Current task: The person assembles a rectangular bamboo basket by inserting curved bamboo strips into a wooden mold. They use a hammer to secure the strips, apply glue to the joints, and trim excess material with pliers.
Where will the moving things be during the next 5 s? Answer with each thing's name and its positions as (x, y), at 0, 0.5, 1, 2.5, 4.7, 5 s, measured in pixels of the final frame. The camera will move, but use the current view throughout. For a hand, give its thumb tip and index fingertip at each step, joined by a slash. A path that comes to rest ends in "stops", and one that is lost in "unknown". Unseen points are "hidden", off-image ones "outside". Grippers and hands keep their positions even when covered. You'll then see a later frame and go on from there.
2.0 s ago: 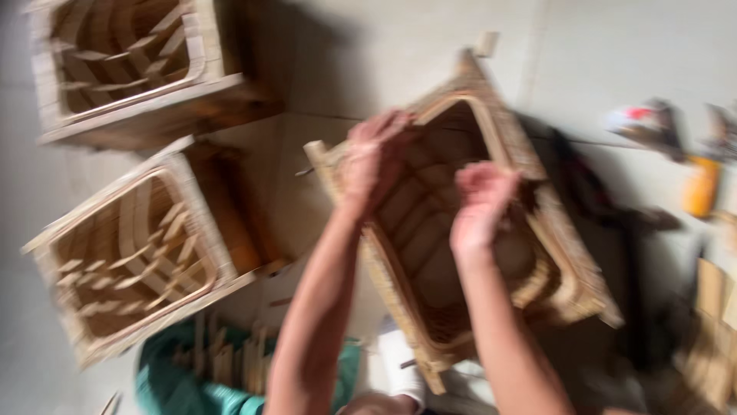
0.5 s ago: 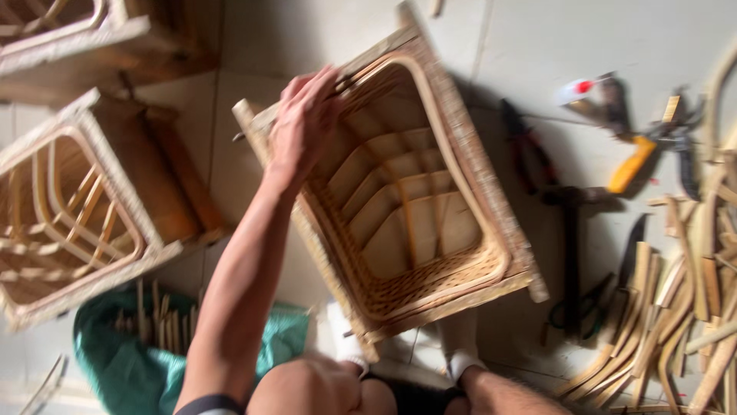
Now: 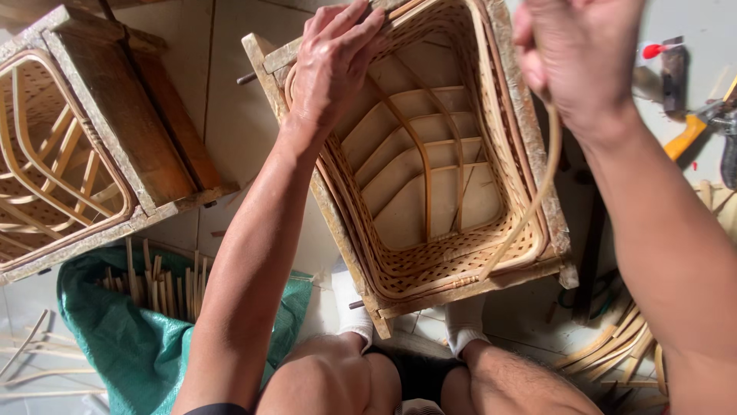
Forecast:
wooden mold with woven basket: (412, 150) (412, 151) (418, 158) (418, 156) (443, 174) (451, 175)
ball-peen hammer: (592, 248) (592, 248) (592, 248) (592, 248) (607, 259) (373, 240)
curved bamboo strip: (550, 167) (513, 146) (494, 148) (427, 99) stops
left hand: (381, 42)/(381, 12) (380, 43)/(379, 13) (379, 45)/(377, 7) (415, 92)/(421, 30) (305, 164)/(273, 171) (311, 159)/(281, 162)
right hand: outside/(531, 23) outside/(447, 22) (420, 42)/(410, 15) (522, 203)/(563, 137) (666, 108)/(591, 149) (391, 186)/(363, 213)

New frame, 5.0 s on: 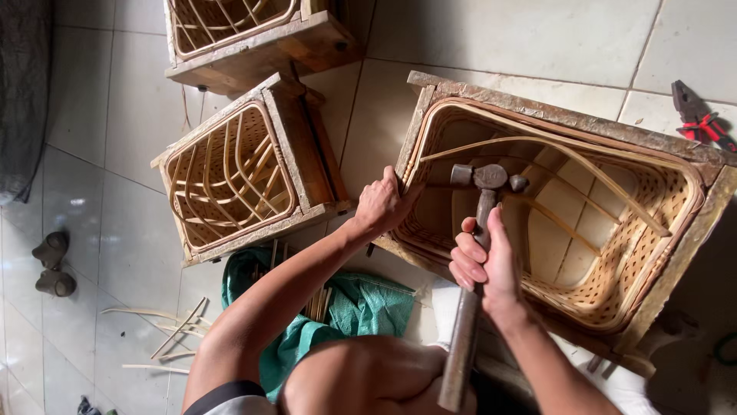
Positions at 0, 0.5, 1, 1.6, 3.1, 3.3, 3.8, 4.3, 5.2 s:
wooden mold with woven basket: (555, 219) (560, 224) (544, 216) (545, 209) (517, 212) (499, 220) (497, 208) (488, 214) (471, 213)
ball-peen hammer: (477, 259) (451, 255) (517, 156) (492, 154) (502, 291) outside (710, 352) (735, 283) (688, 318)
left hand: (422, 184)/(393, 183) (419, 185)/(398, 180) (417, 157)/(410, 149) (421, 174)/(404, 170) (417, 186)/(398, 175) (414, 209)/(403, 164) (477, 304)/(494, 282) (470, 305)/(488, 280) (594, 161)/(608, 145)
right hand: (500, 215)/(469, 235) (467, 208)/(436, 229) (490, 114)/(485, 137) (449, 110)/(464, 133) (495, 300)/(491, 281) outside/(731, 316) (687, 337)/(688, 336) (716, 236)/(703, 247) (701, 321)/(688, 309)

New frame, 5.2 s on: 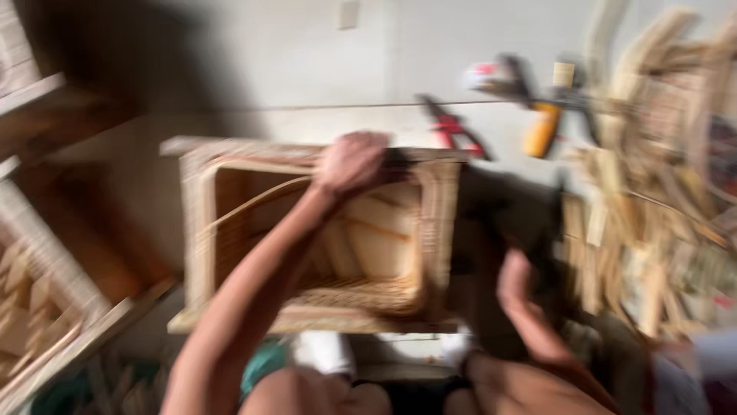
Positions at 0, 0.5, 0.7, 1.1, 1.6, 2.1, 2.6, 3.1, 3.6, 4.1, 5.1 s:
wooden mold with woven basket: (317, 231) (310, 231) (312, 229) (349, 224) (307, 206) (315, 198) (308, 193) (272, 201) (302, 204) (319, 206) (295, 208)
ball-peen hammer: (507, 248) (489, 244) (496, 257) stops
curved bamboo strip: hidden hidden hidden hidden (366, 191) (353, 194) (346, 200) (353, 193) (358, 198) (327, 193) (319, 203)
left hand: (387, 156)/(392, 139) (392, 176)/(367, 146) (395, 180)/(368, 148) (262, 180)/(223, 151) (210, 229)/(179, 213) (213, 228)/(182, 210) (217, 228)/(185, 211) (216, 232)/(197, 203) (225, 224)/(177, 201) (226, 239)/(204, 221) (415, 237)/(417, 231)
right hand: (514, 247)/(506, 240) (479, 240)/(487, 224) (569, 181)/(578, 173) (575, 148)/(587, 127) (260, 142)/(223, 113) (215, 181)/(194, 164) (213, 205)/(191, 191) (237, 216)/(228, 208) (267, 215)/(252, 191) (456, 223)/(447, 217) (527, 253)/(539, 244)

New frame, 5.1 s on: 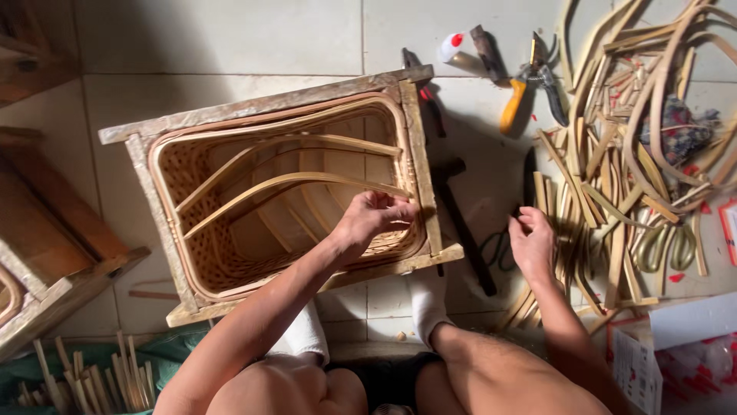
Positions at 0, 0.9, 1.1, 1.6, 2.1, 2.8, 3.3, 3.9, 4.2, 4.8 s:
wooden mold with woven basket: (288, 196) (288, 196) (288, 196) (288, 196) (288, 196) (288, 196) (288, 196) (288, 196) (294, 171) (263, 164)
red-handled pliers: (424, 92) (424, 92) (424, 92) (464, 109) (461, 289) (431, 256) (448, 265) (554, 173) (362, 185) (233, 166)
curved bamboo strip: (299, 176) (304, 168) (306, 171) (307, 171) (346, 158) (346, 163) (354, 148) (327, 128) (293, 141) (293, 141)
left hand: (407, 207)/(408, 201) (409, 172)/(408, 172) (407, 164)/(406, 173) (413, 182)/(408, 170) (465, 180)/(449, 171) (470, 180)/(451, 175) (470, 196)/(454, 197) (364, 133)/(374, 110) (189, 222)/(168, 207) (186, 222)/(174, 206)
right hand: (511, 217)/(523, 206) (507, 215)/(514, 197) (459, 138)/(465, 118) (459, 114)/(466, 128) (470, 330)/(446, 300) (430, 285)/(415, 268) (451, 278)/(432, 262) (488, 248)/(487, 218) (415, 205)/(393, 173) (272, 156)/(275, 145)

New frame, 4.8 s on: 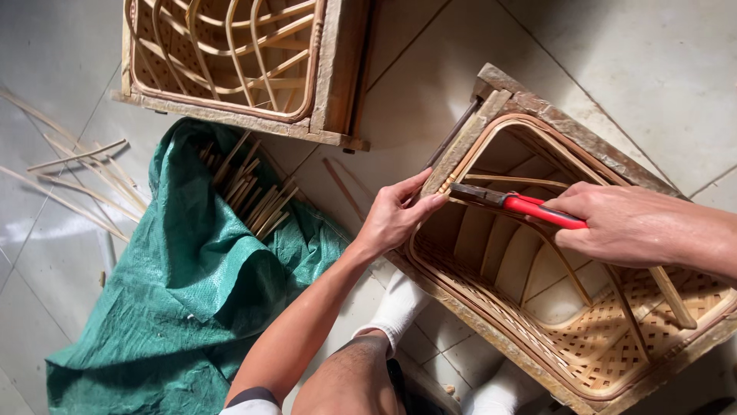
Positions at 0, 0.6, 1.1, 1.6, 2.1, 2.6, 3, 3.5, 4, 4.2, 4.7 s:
wooden mold with woven basket: (570, 248) (561, 239) (570, 248) (557, 246) (573, 270) (523, 232) (524, 229) (540, 231) (550, 240) (558, 236) (555, 246)
red-handled pliers: (518, 204) (518, 204) (652, 221) (670, 388) (682, 390) stops
pale bent bamboo strip: hidden hidden hidden hidden hidden hidden hidden hidden hidden outside (699, 357)
flat yellowish bamboo strip: hidden hidden hidden hidden hidden hidden hidden outside outside (718, 397) (718, 397)
left hand: (438, 199)/(427, 169) (444, 195)/(429, 164) (443, 212)/(422, 154) (429, 200)/(420, 179) (487, 275)/(507, 232) (457, 304)/(479, 278) (461, 315)/(485, 281) (483, 330)/(516, 295) (498, 337)/(531, 302) (508, 343)/(531, 314) (503, 336)/(532, 310)
right hand: (563, 235)/(553, 215) (559, 237)/(556, 209) (632, 255)/(643, 241) (653, 395)/(654, 401) outside outside outside outside outside outside outside

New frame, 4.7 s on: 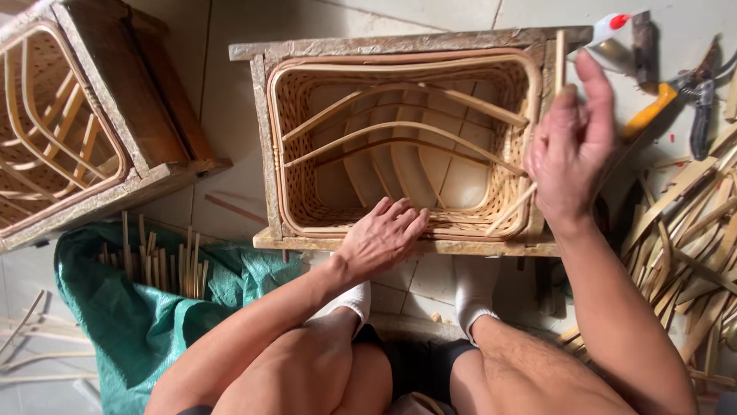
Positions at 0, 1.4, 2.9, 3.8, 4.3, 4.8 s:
wooden mold with woven basket: (405, 144) (403, 151) (409, 149) (370, 144) (378, 146) (399, 128)
pale bent bamboo strip: (553, 156) (509, 142) (513, 147) (514, 137) stops
left hand: (415, 248)/(421, 210) (439, 51)/(427, 24) (454, 72)/(411, 28) (427, 78)/(382, 46) (425, 86)/(404, 17) (391, 239)/(399, 207)
right hand: (564, 100)/(572, 58) (491, 99)/(497, 67) (503, 107)/(502, 79) (670, 131)/(682, 126) (634, 181)/(659, 184) unknown

